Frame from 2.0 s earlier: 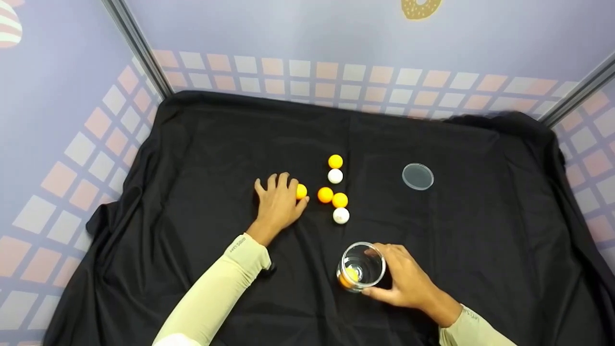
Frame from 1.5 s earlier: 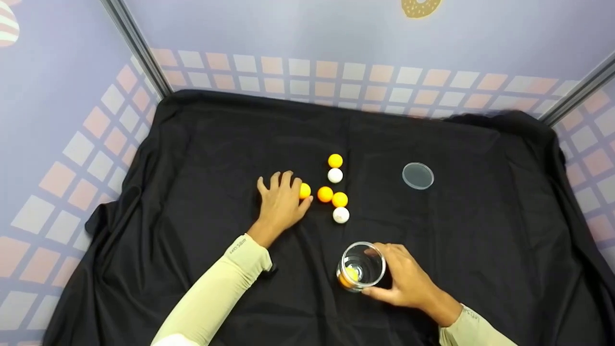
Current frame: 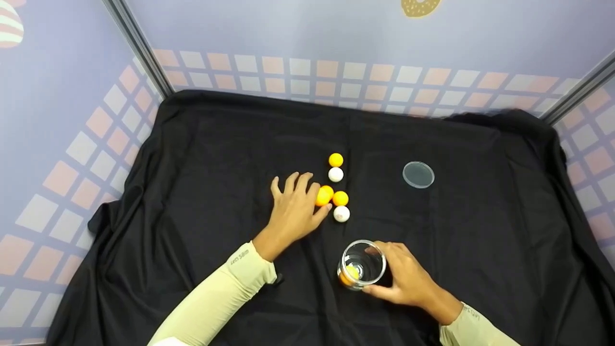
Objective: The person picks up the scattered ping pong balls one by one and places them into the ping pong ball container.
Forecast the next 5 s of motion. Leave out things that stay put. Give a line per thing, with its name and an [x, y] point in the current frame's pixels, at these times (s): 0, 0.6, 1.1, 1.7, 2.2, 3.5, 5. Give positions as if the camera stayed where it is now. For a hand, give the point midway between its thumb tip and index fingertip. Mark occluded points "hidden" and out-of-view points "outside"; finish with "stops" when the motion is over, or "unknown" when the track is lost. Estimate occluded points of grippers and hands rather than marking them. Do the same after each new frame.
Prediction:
orange ping pong ball: [322, 197] [330, 203] [336, 206] [342, 212] [348, 221] [357, 240] [367, 253]
left hand: [318, 192] [328, 198] [334, 201] [340, 207] [346, 216] [355, 236] [364, 249]

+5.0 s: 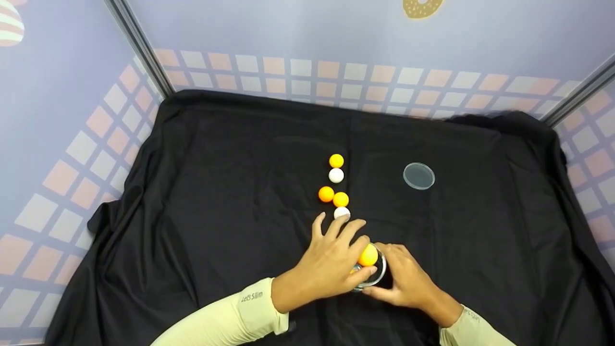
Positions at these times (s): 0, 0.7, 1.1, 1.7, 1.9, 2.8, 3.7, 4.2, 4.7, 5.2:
left hand: [364, 251] [366, 254] [366, 255] [365, 256] [365, 256] [365, 255] [367, 253] [367, 245] [364, 233] [361, 224]

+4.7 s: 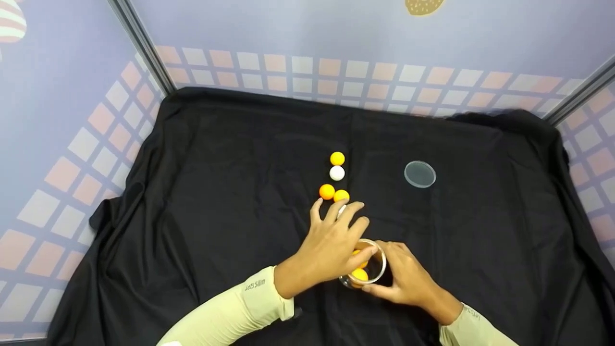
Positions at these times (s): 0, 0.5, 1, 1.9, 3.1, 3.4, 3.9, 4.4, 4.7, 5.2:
left hand: [365, 231] [362, 222] [357, 216] [348, 205] [342, 204] stops

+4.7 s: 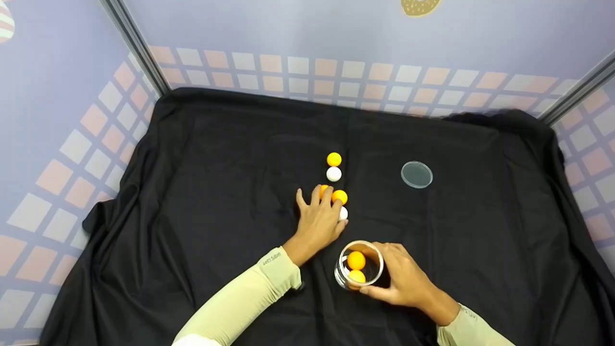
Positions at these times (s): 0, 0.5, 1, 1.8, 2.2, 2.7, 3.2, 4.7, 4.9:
white ping pong ball: [341, 213] [342, 213] [344, 212] [349, 211] [355, 213] [363, 222] [365, 234] [356, 261] [356, 262]
left hand: [337, 207] [338, 206] [340, 205] [345, 207] [350, 212] [358, 220] [360, 231] [354, 258] [353, 258]

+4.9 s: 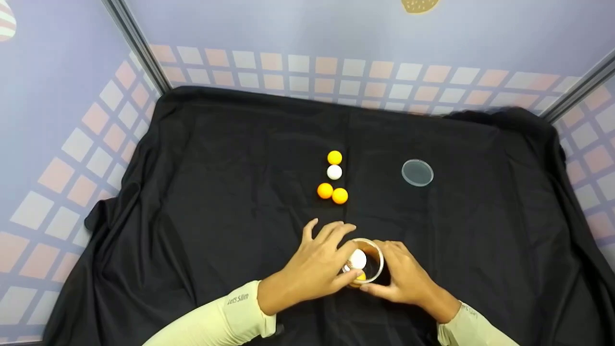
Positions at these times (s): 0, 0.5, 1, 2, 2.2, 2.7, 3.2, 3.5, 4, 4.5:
left hand: [354, 255] [352, 257] [353, 256] [355, 245] [359, 238] [360, 204] [352, 190] [349, 187] [345, 186] [344, 187]

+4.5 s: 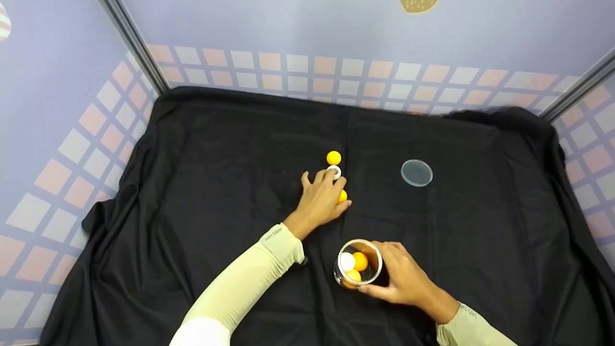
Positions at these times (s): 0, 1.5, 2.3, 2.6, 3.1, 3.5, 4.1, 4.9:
orange ping pong ball: [340, 196] [340, 196] [341, 196] [343, 195] [350, 195] [356, 197] [362, 203] [370, 218]
left hand: [343, 187] [337, 191] [339, 192] [341, 191] [347, 190] [354, 193] [360, 200] [367, 214]

